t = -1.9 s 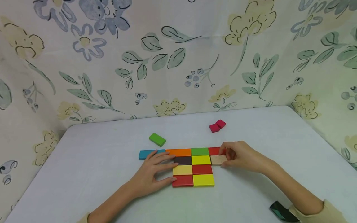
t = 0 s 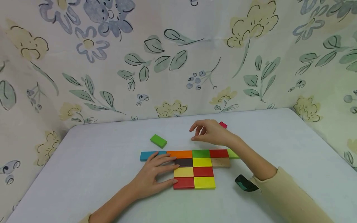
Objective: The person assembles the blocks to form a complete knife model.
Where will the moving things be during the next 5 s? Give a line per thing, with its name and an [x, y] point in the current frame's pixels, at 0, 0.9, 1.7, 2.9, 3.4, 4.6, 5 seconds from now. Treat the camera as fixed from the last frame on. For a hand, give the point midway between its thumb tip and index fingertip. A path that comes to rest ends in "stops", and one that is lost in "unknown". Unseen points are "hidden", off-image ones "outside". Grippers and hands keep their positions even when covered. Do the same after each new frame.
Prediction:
green rectangular block: [159, 141] [159, 141] [159, 139] [173, 136] [185, 134] [207, 150] [216, 155]
right hand: [191, 137] [163, 138] [160, 139] [171, 137] [183, 136] [206, 151] [215, 157]

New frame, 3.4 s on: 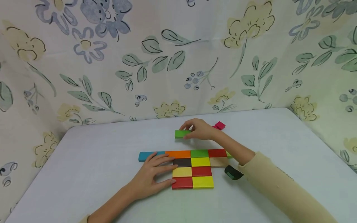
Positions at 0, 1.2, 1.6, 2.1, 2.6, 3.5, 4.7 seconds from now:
green rectangular block: [183, 134] [205, 149] [214, 155] [223, 166] [222, 171] stops
right hand: [181, 136] [204, 150] [213, 157] [221, 169] [221, 173] [220, 173] [223, 159]

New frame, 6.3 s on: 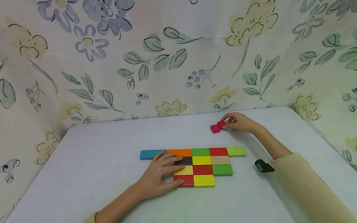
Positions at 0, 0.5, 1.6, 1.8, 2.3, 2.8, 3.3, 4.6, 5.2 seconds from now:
small magenta square block: [222, 125] [225, 126] [235, 148] [236, 153] [235, 160] stops
right hand: [223, 125] [226, 126] [237, 150] [237, 154] [236, 162] [235, 163] [236, 163] [235, 150] [223, 131]

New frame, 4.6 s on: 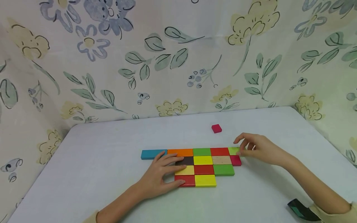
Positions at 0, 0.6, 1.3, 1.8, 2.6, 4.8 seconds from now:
small magenta square block: [216, 128] [216, 128] [216, 128] [217, 129] [221, 139] [221, 181]
right hand: [236, 150] [224, 131] [216, 128] [217, 129] [221, 140] [220, 182]

